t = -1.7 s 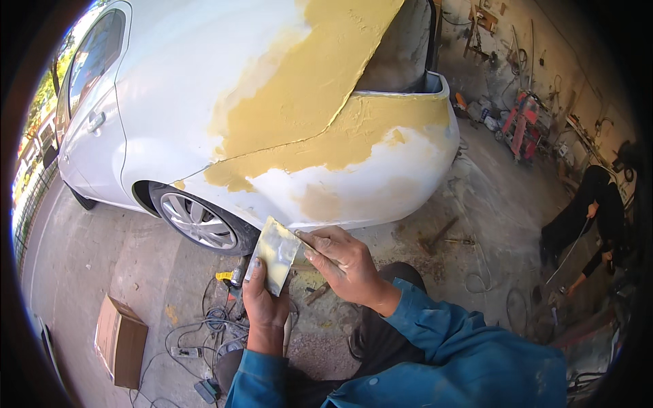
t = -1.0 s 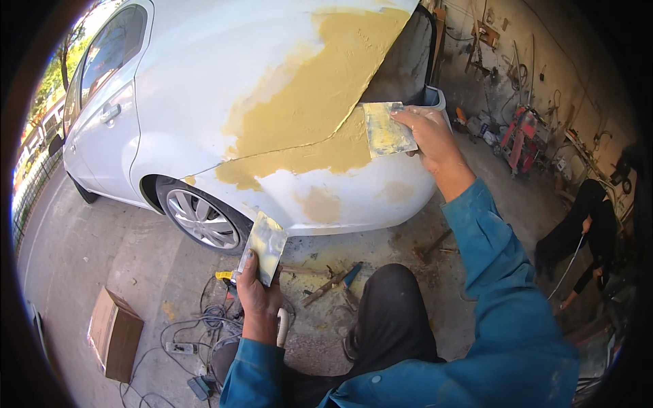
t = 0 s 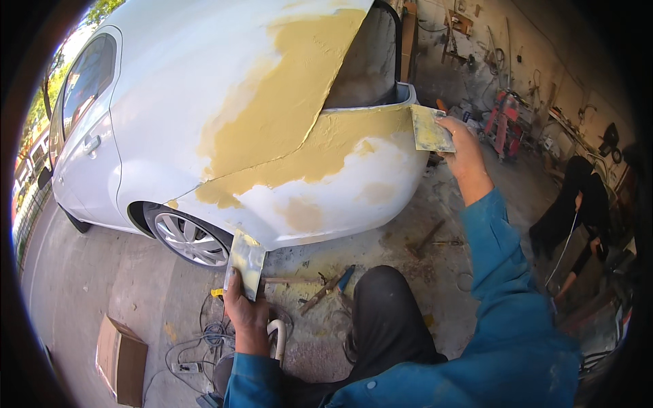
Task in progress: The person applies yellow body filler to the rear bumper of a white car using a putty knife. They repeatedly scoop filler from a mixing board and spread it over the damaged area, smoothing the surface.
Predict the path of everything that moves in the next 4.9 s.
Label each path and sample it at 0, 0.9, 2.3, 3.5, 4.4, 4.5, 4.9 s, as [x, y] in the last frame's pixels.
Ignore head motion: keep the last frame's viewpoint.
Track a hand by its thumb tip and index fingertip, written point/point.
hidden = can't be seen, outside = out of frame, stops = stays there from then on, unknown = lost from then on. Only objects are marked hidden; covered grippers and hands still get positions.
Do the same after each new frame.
metal filler spreader with yellow smears: [245, 263] [246, 264] [268, 270] [250, 269] stops
metal putty knife coated in yellow filler: [433, 130] [406, 116] [305, 247] [340, 122] [336, 99] [339, 86] [369, 35]
left hand: [230, 272]/[236, 259] [230, 272]/[237, 260] [254, 275]/[259, 265] [238, 277]/[241, 266] [238, 274]/[242, 263] stops
right hand: [439, 117]/[434, 119] [413, 128]/[406, 117] [313, 250]/[313, 249] [346, 108]/[343, 113] [342, 77]/[335, 85] [345, 64]/[337, 72] [376, 20]/[370, 21]

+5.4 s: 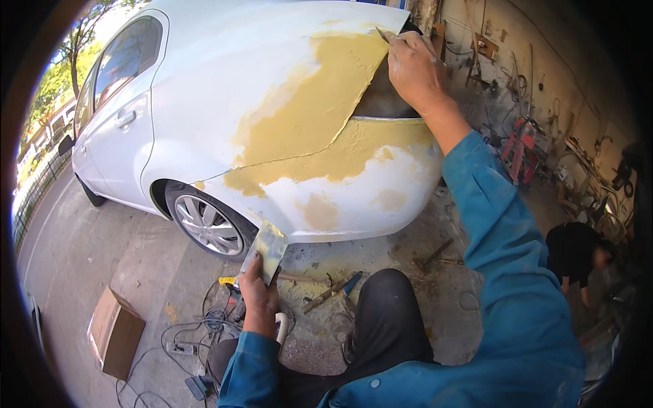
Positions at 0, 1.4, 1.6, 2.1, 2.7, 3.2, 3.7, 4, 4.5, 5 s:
metal putty knife coated in yellow filler: [385, 38] [315, 108] [330, 83] [346, 89] [342, 95] [361, 75] [410, 59] [402, 55] [383, 75] [393, 51]
right hand: [392, 50]/[388, 36] [325, 118]/[316, 104] [342, 98]/[332, 84] [355, 104]/[345, 87] [349, 108]/[338, 92] [370, 88]/[360, 71] [412, 60]/[413, 62] [403, 59]/[403, 66] [376, 89]/[382, 81] [384, 65]/[393, 58]

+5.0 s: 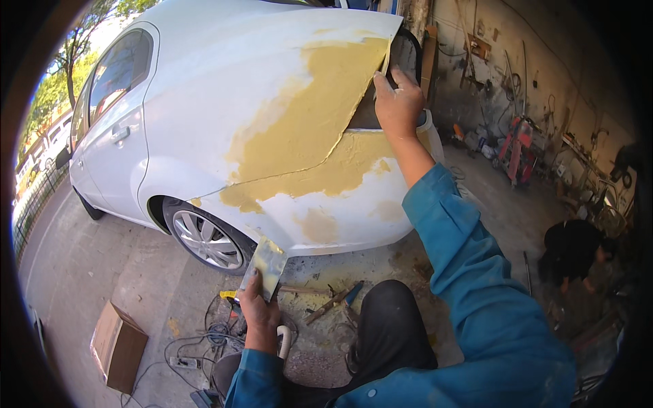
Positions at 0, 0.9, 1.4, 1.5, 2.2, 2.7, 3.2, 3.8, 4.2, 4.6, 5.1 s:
metal filler spreader with yellow smears: [266, 267] [267, 266] [265, 266] [265, 265] [268, 266] [265, 266] [266, 259] [280, 268] [285, 269] stops
metal putty knife coated in yellow filler: [387, 59] [377, 120] [369, 104] [375, 90] [328, 207] [298, 261] [305, 272] [359, 169] [382, 114] [378, 95] [390, 51]
left hand: [254, 273]/[258, 261] [254, 273]/[260, 263] [253, 273]/[259, 262] [253, 272]/[259, 262] [255, 271]/[262, 259] [251, 270]/[256, 260] [255, 269]/[262, 260] [273, 269]/[280, 269] [277, 272]/[281, 270] stops
right hand: [378, 74]/[387, 66] [384, 110]/[377, 110] [374, 83]/[370, 85] [379, 71]/[376, 70] [341, 203]/[345, 207] [308, 268]/[301, 259] [313, 267]/[307, 268] [373, 166]/[363, 161] [394, 103]/[387, 103] [389, 79]/[382, 81] [399, 37]/[394, 38]

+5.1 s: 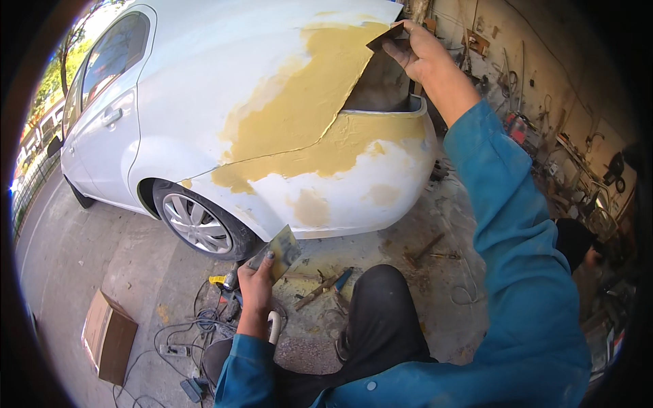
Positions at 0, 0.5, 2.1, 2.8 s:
metal filler spreader with yellow smears: [279, 254] [275, 256] [258, 252] [253, 253]
metal putty knife coated in yellow filler: [387, 38] [393, 49] [277, 207] [316, 205]
left hand: [270, 254]/[274, 254] [268, 256]/[273, 254] [245, 260]/[252, 249] [235, 258]/[243, 250]
right hand: [397, 25]/[391, 26] [406, 62]/[402, 46] [289, 209]/[286, 201] [321, 207]/[329, 214]

